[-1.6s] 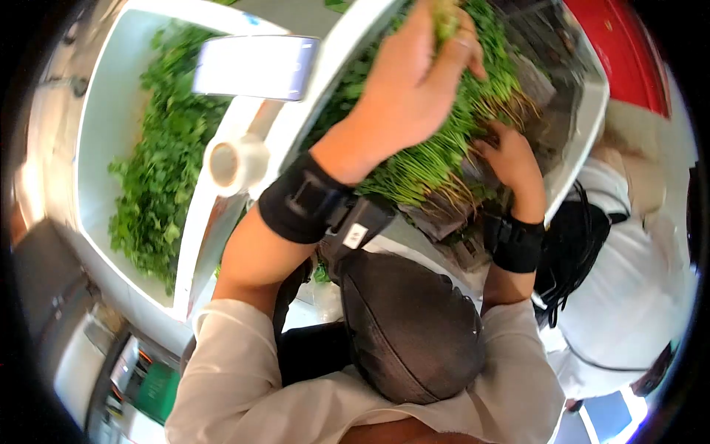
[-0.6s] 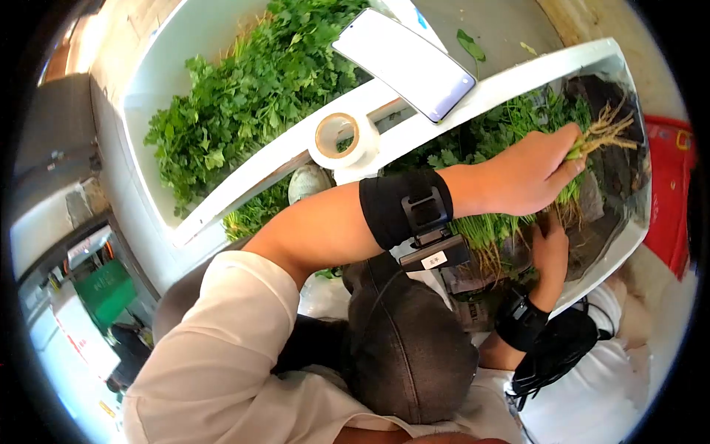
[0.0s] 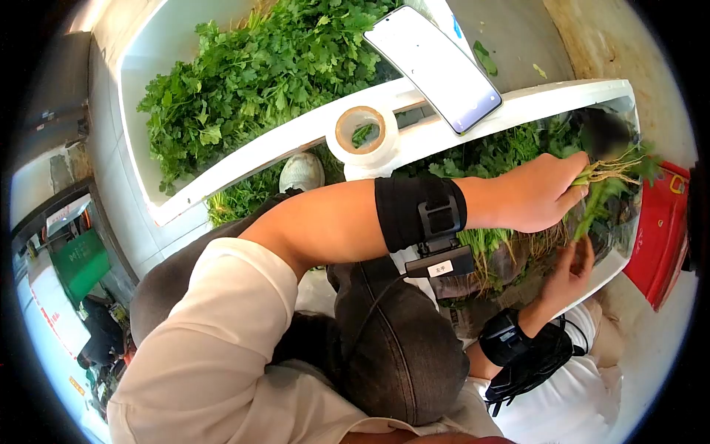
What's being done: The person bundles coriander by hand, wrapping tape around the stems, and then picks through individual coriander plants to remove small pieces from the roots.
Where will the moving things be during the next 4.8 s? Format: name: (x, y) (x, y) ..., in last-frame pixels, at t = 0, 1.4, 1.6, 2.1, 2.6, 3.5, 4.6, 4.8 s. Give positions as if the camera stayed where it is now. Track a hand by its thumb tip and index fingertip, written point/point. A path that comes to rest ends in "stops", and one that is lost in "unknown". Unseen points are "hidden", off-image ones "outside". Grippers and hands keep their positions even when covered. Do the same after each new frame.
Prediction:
bunch of coriander: (571, 181) (543, 222) (538, 221) (543, 205) (546, 216) (531, 209) (541, 210) (538, 207)
coriander plant with root: (597, 202) (548, 259) (539, 258) (556, 234) (553, 241) (538, 241) (543, 245) (539, 249)
left hand: (583, 191)/(573, 177) (557, 252)/(559, 238) (551, 248)/(552, 237) (569, 214)/(568, 208) (567, 225)/(568, 225) (557, 222)/(555, 212) (567, 224)/(562, 222) (565, 222)/(558, 219)
right hand: (577, 243)/(584, 236) (576, 247)/(578, 236) (570, 245)/(574, 232) (558, 247)/(571, 235) (557, 248)/(578, 237) (558, 249)/(575, 239) (554, 248)/(564, 243) (556, 248)/(568, 244)

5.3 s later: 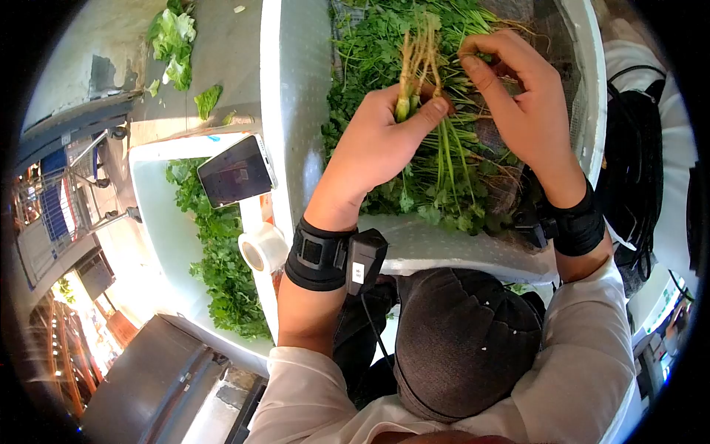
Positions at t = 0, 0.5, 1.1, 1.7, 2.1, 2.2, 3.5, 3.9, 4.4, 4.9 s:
bunch of coriander: (402, 122) (369, 105) (369, 105) (371, 106) (369, 106) (370, 105) (394, 120) (400, 122) (353, 104) (364, 106)
coriander plant with root: (446, 142) (426, 113) (430, 114) (429, 107) (437, 89) (435, 88) (440, 135) (446, 146) (396, 94) (412, 85)
left hand: (445, 101)/(441, 101) (393, 56)/(407, 65) (397, 59)/(411, 61) (388, 60)/(405, 60) (388, 57)/(399, 56) (392, 56)/(403, 56) (437, 89)/(434, 92) (444, 101)/(442, 105) (327, 47)/(349, 45) (381, 56)/(388, 50)
right hand: (466, 64)/(462, 44) (462, 65)/(449, 39) (452, 97)/(439, 76) (463, 83)/(449, 73) (465, 75)/(453, 56) (463, 80)/(451, 60) (459, 87)/(451, 70) (494, 46)/(487, 26) (443, 112)/(423, 91) (456, 88)/(442, 68)

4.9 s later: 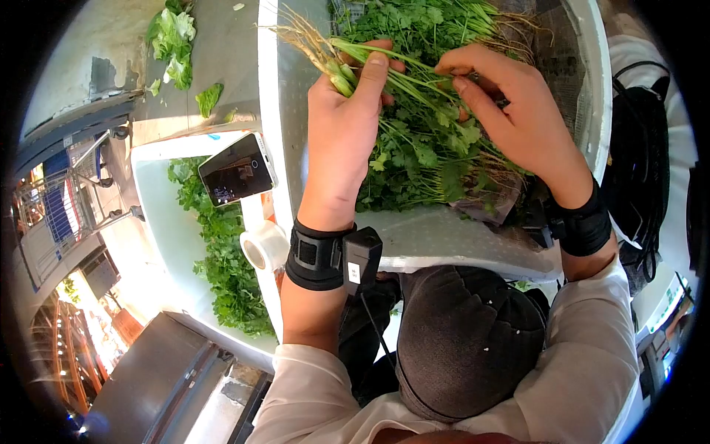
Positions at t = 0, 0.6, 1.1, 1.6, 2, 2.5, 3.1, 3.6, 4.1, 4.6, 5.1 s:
bunch of coriander: (364, 102) (365, 103) (344, 99) (344, 98) (361, 101) (345, 98) (342, 98) (384, 112) (372, 107) (363, 104) (369, 101)
coriander plant with root: (413, 80) (412, 85) (377, 69) (381, 73) (406, 78) (381, 75) (378, 72) (432, 104) (423, 108) (414, 106) (410, 83)
left hand: (380, 51)/(388, 44) (392, 52)/(403, 57) (336, 47)/(345, 48) (333, 46)/(339, 47) (379, 47)/(391, 54) (337, 45)/(347, 48) (353, 44)/(365, 48) (423, 75)/(422, 61) (372, 84)/(373, 71) (357, 105)/(356, 80) (390, 49)/(392, 46)
right hand: (458, 83)/(443, 62) (450, 103)/(444, 88) (482, 66)/(475, 50) (520, 32)/outside (447, 107)/(445, 85) (478, 55)/(471, 38) (452, 131)/(460, 121) (555, 2)/outside (578, 15)/outside (567, 1)/outside (430, 89)/(414, 69)

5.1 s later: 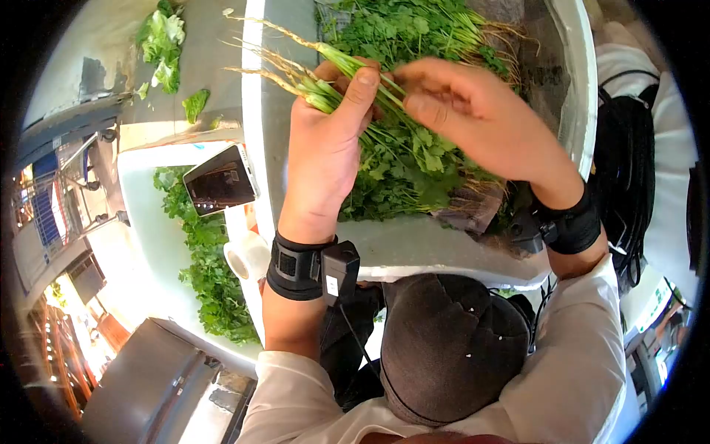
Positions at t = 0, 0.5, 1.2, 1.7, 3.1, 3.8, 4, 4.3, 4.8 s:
bunch of coriander: (349, 117) (354, 113) (356, 115) (362, 119) (366, 119) (376, 118) (369, 108) (285, 119) (202, 217)
coriander plant with root: (390, 98) (392, 90) (399, 80) (410, 109) (399, 90) hidden hidden hidden hidden
left hand: (370, 65)/(374, 60) (366, 69)/(375, 46) (381, 71)/(387, 54) (394, 76)/(399, 50) (370, 62)/(395, 44) (387, 77)/(406, 44) (381, 72)/(395, 45) (222, 92)/(262, 61) (79, 284)/(132, 258)
right hand: (410, 105)/(395, 83) (401, 92)/(399, 94) (409, 87)/(405, 56) (421, 89)/(410, 66) (410, 105)/(402, 67) (398, 116)/(389, 79) (404, 113)/(392, 74) (477, 20)/(478, 5) (467, 122)/(467, 109)

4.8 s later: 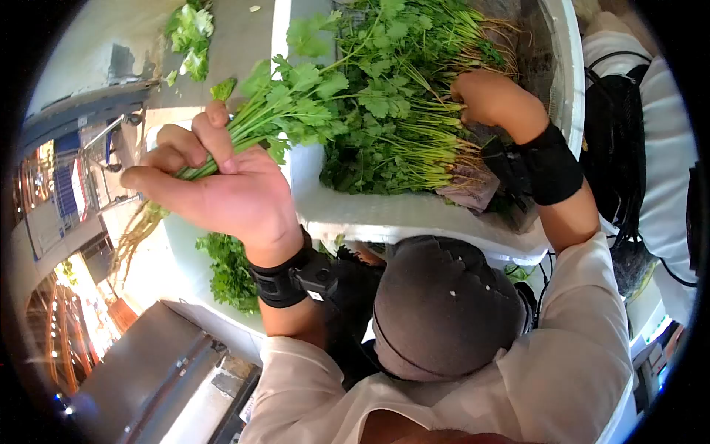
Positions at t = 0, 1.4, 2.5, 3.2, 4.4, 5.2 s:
bunch of coriander: (238, 135) outside (227, 434) (231, 413) (232, 401) (237, 398)
coriander plant with root: hidden (358, 111) outside (223, 418) (226, 408) (235, 400)
left hand: (125, 171)/(177, 161) outside outside/(178, 431) (198, 421)/(187, 399) (188, 411)/(183, 389) (192, 406)/(189, 388)
right hand: (466, 106)/(466, 94) outside outside/(161, 441) (212, 419)/(193, 421) (200, 410)/(193, 415) (207, 396)/(196, 402)

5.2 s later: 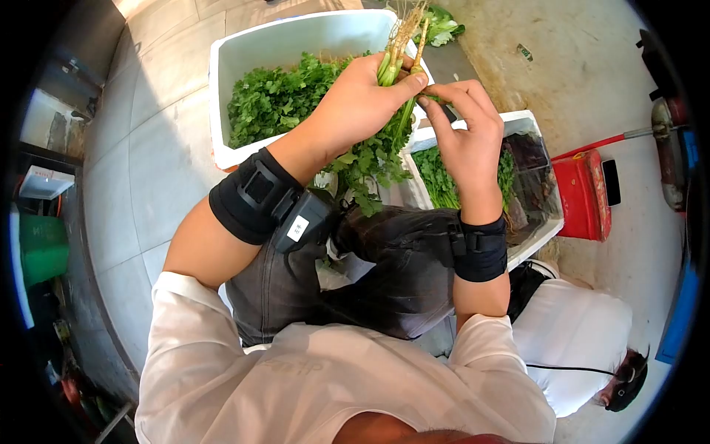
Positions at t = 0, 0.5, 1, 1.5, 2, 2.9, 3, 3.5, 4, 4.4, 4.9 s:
bunch of coriander: (374, 117) (381, 118) (346, 84) (343, 95) (346, 86) (365, 110) (365, 111) (363, 113) (363, 112) (372, 118) (382, 128)
coriander plant with root: (403, 120) (408, 123) (380, 84) (370, 93) (390, 87) (407, 115) (406, 116) (408, 123) (409, 125) (414, 133) hidden
left hand: (423, 74)/(424, 76) (431, 85)/(430, 89) (380, 38)/(384, 36) (356, 2)/(354, 7) (389, 48)/(390, 56) (405, 62)/(409, 70) (407, 65)/(409, 74) (411, 74)/(413, 82) (411, 74)/(408, 86) (418, 78)/(419, 85) (432, 104)/(427, 107)
right hand: (431, 98)/(433, 85) (447, 89)/(452, 77) (447, 88)/(448, 84) (405, 124)/(403, 109) (447, 87)/(448, 66) (425, 104)/(426, 82) (425, 108)/(424, 83) (427, 100)/(426, 81) (424, 101)/(426, 89) (431, 90)/(437, 75) (483, 75)/(481, 68)

